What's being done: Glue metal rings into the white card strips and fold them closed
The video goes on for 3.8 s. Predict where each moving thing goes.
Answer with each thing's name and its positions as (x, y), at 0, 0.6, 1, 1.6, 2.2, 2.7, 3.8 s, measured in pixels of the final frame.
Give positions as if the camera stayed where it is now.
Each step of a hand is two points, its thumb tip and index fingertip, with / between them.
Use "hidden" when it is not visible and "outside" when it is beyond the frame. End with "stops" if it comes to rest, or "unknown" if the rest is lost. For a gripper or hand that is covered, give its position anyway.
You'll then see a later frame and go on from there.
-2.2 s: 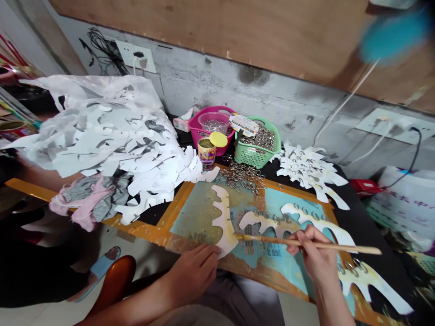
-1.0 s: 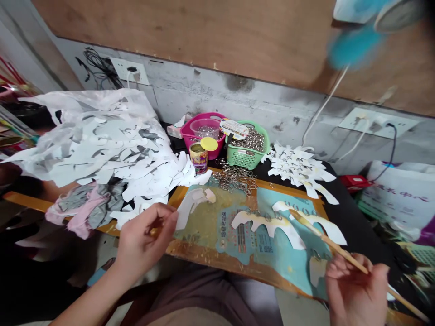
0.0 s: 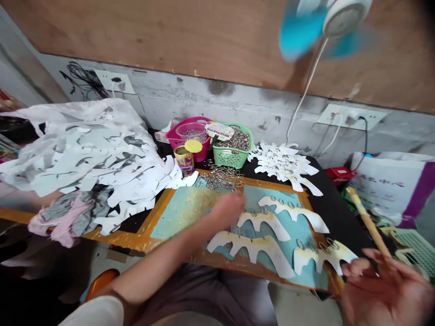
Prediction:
long wooden glue brush: (374, 243) (354, 246) (349, 249) (341, 251) (338, 252) (340, 253) (327, 285)
small metal ring: hidden (228, 173) (230, 192) (229, 231) (228, 231) (228, 231) hidden
small metal ring: hidden hidden hidden hidden (238, 187) (241, 227) hidden
left hand: (245, 210)/(246, 211) (227, 175)/(229, 174) (231, 193)/(231, 192) (228, 228)/(233, 232) (231, 192)/(237, 191) (243, 220)/(247, 221) (229, 256)/(236, 257)

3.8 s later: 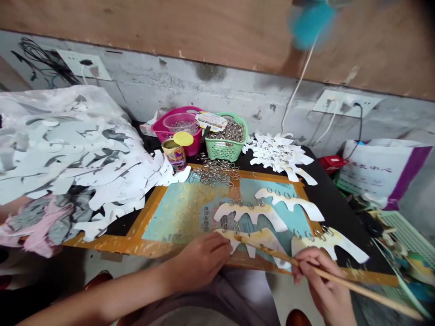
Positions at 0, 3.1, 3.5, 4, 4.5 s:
long wooden glue brush: (326, 275) (355, 257) (353, 257) (352, 257) (357, 260)
small metal ring: hidden (250, 219) (250, 230) stops
left hand: (228, 253)/(235, 252) (245, 220)/(253, 220) (248, 226)/(257, 229) (251, 218)/(251, 221) (212, 163)/(213, 165)
right hand: (302, 263)/(300, 261) (407, 292)/(404, 293) (404, 294)/(401, 289) (400, 292)/(399, 291) unknown

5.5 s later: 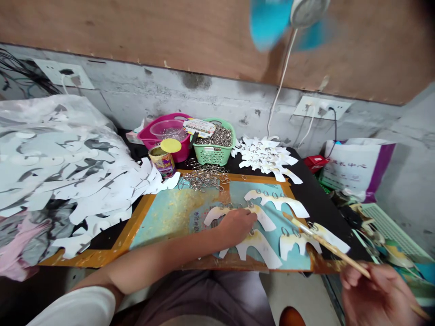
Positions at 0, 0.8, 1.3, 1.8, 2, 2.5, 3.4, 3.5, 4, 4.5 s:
long wooden glue brush: (343, 256) (235, 152) (161, 141) (198, 162) (211, 185) (195, 221) (191, 248) (190, 250) (184, 261) (177, 266)
notched white card strip: hidden hidden (120, 194) (164, 221) (170, 224) (171, 227) stops
left hand: (250, 224)/(251, 226) (118, 209)/(124, 200) (120, 216)/(133, 207) (171, 260)/(173, 240) (169, 248)/(171, 231) stops
right hand: (374, 276)/(371, 277) (215, 151)/(219, 155) (151, 144)/(159, 148) (194, 154)/(203, 160) (206, 179)/(211, 184) (185, 215)/(179, 215) (183, 240)/(177, 233) (185, 242)/(176, 239) (178, 261)/(166, 254) (180, 259)/(162, 259)

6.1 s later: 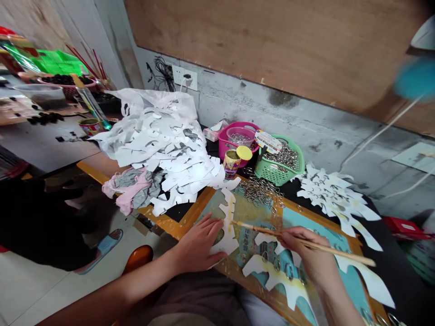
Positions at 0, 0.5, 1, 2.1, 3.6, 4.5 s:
long wooden glue brush: (302, 242) (296, 238) (339, 222) (258, 145) (281, 216) (280, 224)
right hand: (283, 237)/(282, 237) (277, 232)/(278, 240) (328, 208)/(324, 219) (245, 144)/(249, 151) (275, 212)/(274, 215) (276, 217)/(274, 222)

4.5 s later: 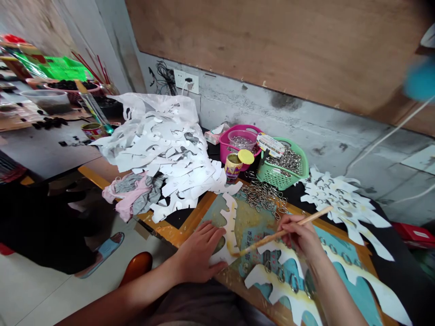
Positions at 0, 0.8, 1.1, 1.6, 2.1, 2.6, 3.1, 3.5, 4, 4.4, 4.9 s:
long wooden glue brush: (283, 232) (291, 243) (300, 248) (303, 257) (323, 275) (312, 274) (323, 269) (302, 265) (335, 265) (298, 226) (288, 220)
left hand: (225, 262)/(227, 234) (224, 262)/(228, 233) (225, 262)/(228, 233) (226, 262)/(228, 234) (226, 262)/(227, 234) (225, 262)/(227, 233) (225, 262)/(227, 233) (226, 262)/(227, 233) (226, 263)/(228, 234) (223, 224)/(226, 216) (221, 213)/(227, 203)
right hand: (279, 225)/(277, 230) (288, 238)/(284, 243) (290, 243)/(287, 250) (287, 249)/(283, 254) (286, 255)/(281, 262) (284, 256)/(279, 262) (291, 255)/(288, 266) (290, 256)/(286, 266) (301, 240)/(301, 236) (285, 221)/(282, 220) (278, 219)/(273, 219)

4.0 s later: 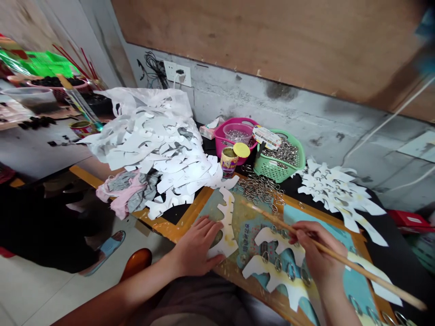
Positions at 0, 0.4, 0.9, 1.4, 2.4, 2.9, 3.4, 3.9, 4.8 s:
long wooden glue brush: (330, 253) (294, 217) (283, 211) (283, 210) (285, 209) (270, 230) (282, 215) (275, 144) (282, 200)
left hand: (223, 256)/(225, 228) (219, 219)/(222, 210) (218, 208)/(223, 198) (219, 207)/(224, 196) stops
right hand: (297, 230)/(296, 227) (281, 212)/(278, 212) (274, 211)/(269, 211) (276, 211)/(271, 212) (269, 205)/(266, 204) (266, 230)/(264, 234) (277, 212)/(279, 214) (256, 139)/(261, 153) (275, 196)/(275, 200)

